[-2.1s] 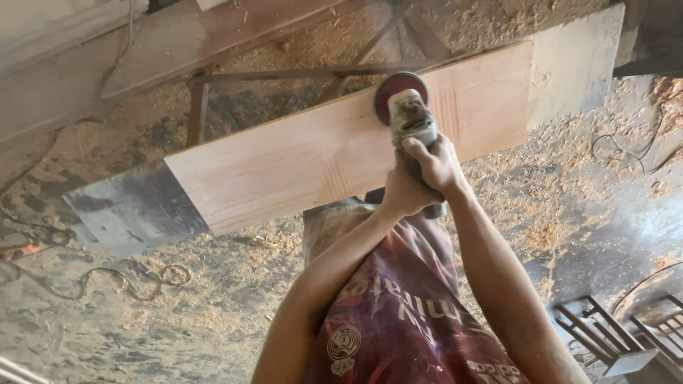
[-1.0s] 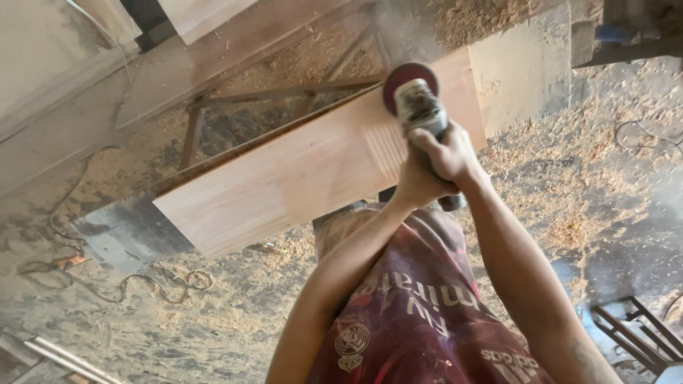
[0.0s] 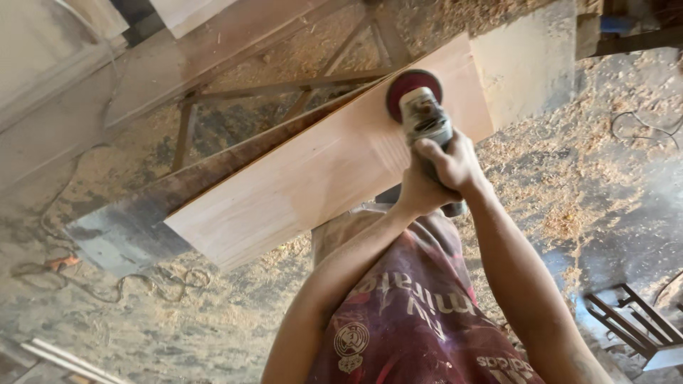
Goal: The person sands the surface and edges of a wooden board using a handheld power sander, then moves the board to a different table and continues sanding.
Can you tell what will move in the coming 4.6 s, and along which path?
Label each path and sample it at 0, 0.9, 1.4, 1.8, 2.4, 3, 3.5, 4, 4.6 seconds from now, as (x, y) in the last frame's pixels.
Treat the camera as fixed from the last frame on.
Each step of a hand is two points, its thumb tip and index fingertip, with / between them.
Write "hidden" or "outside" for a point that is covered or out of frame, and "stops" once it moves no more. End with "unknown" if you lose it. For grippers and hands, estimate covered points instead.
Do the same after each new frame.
handheld power sander with red disc: (426, 124) (448, 130) (390, 159) (431, 143) (355, 160) (346, 149) (404, 126) (297, 163) (253, 185)
left hand: (463, 187)/(434, 143) (463, 221)/(437, 162) (469, 213)/(456, 155) (481, 225)/(472, 163) (387, 224)/(353, 172) (390, 210)/(352, 163) (420, 201)/(394, 151) (338, 221)/(299, 170) (306, 223)/(277, 191)
right hand: (424, 147)/(426, 133) (446, 150)/(443, 138) (387, 174)/(390, 168) (431, 153)/(429, 148) (349, 180)/(351, 172) (340, 167)/(348, 159) (400, 136)/(396, 138) (291, 180)/(297, 170) (245, 199)/(258, 181)

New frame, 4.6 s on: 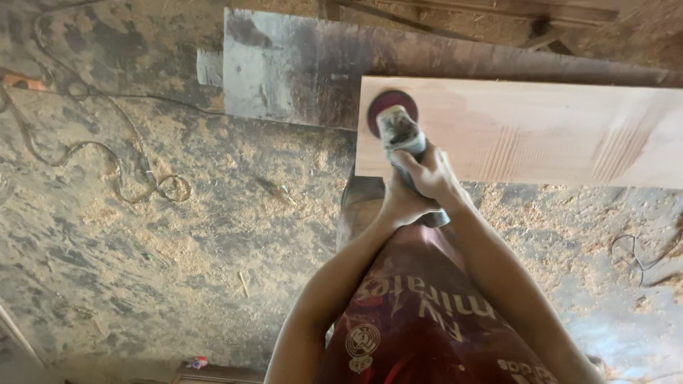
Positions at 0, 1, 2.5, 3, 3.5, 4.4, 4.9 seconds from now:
handheld power sander with red disc: (403, 139) (394, 138) (544, 167) (594, 174) (545, 147) (600, 166) (558, 143)
left hand: (443, 204)/(418, 157) (440, 202)/(426, 163) (550, 230)/(542, 190) (585, 242)/(573, 183) (544, 220)/(540, 172) (590, 234)/(586, 181) (562, 211)/(554, 171)
right hand: (400, 150)/(404, 137) (391, 156)/(399, 145) (553, 182)/(542, 169) (593, 185)/(577, 179) (550, 163)/(540, 148) (599, 180)/(581, 173) (567, 159)/(560, 147)

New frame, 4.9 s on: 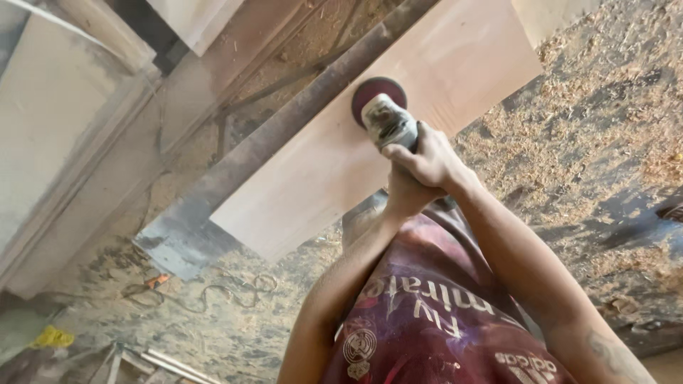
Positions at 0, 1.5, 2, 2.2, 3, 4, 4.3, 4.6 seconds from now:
handheld power sander with red disc: (393, 127) (504, 137) (380, 122) (377, 133) (406, 112) (381, 109) (377, 110) (465, 89)
light wooden board: (379, 123) (335, 104) stops
left hand: (452, 179)/(424, 141) (350, 164)/(317, 124) (429, 177)/(400, 146) (430, 182)/(392, 150) (443, 181)/(404, 126) (421, 175)/(386, 128) (428, 169)/(394, 126) (483, 171)/(452, 118)
right hand: (394, 148)/(402, 125) (482, 168)/(483, 146) (376, 156)/(381, 129) (373, 156)/(381, 140) (401, 137)/(401, 129) (376, 134)/(380, 124) (374, 133)/(386, 116) (456, 107)/(453, 101)

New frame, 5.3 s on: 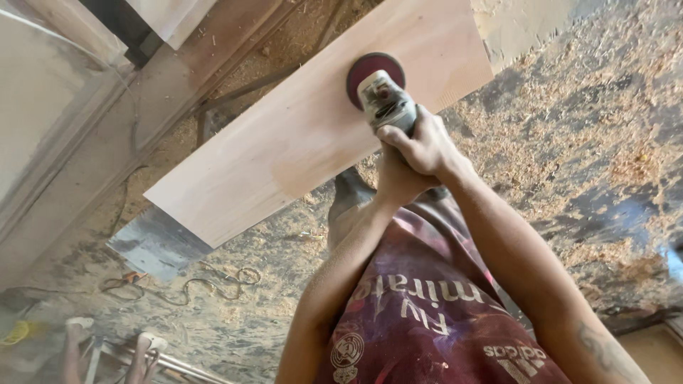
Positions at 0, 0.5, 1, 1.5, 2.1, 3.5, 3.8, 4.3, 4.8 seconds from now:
handheld power sander with red disc: (388, 109) (482, 65) (438, 80) (458, 59) (473, 56) (463, 93) (408, 112) (372, 149) (448, 103)
left hand: (448, 169)/(408, 121) (501, 156)/(464, 95) (482, 160)/(450, 100) (502, 140)/(472, 85) (494, 146)/(461, 81) (482, 175)/(449, 109) (432, 190)/(406, 134) (418, 210)/(387, 164) (467, 184)/(435, 120)
right hand: (386, 129)/(396, 109) (481, 80)/(471, 82) (438, 102)/(439, 87) (453, 79)/(455, 73) (466, 72)/(461, 70) (456, 110)/(453, 108) (400, 136)/(401, 124) (367, 174)/(379, 147) (441, 122)/(439, 117)

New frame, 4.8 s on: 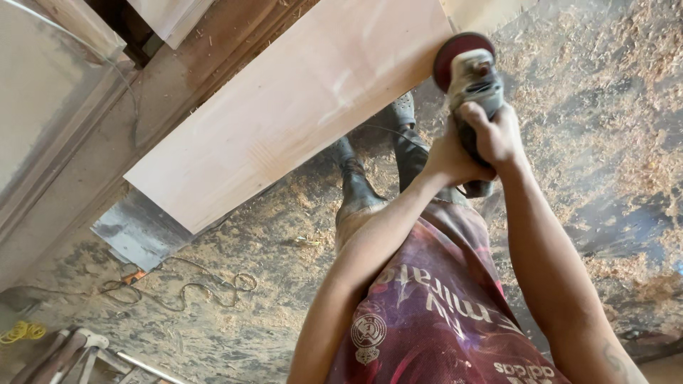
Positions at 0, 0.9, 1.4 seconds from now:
handheld power sander with red disc: (476, 91) (426, 110) (535, 61)
left hand: (495, 173)/(461, 110) (474, 176)/(443, 124) (524, 159)/(498, 80)
right hand: (469, 109)/(465, 106) (419, 132)/(429, 113) (528, 70)/(514, 73)

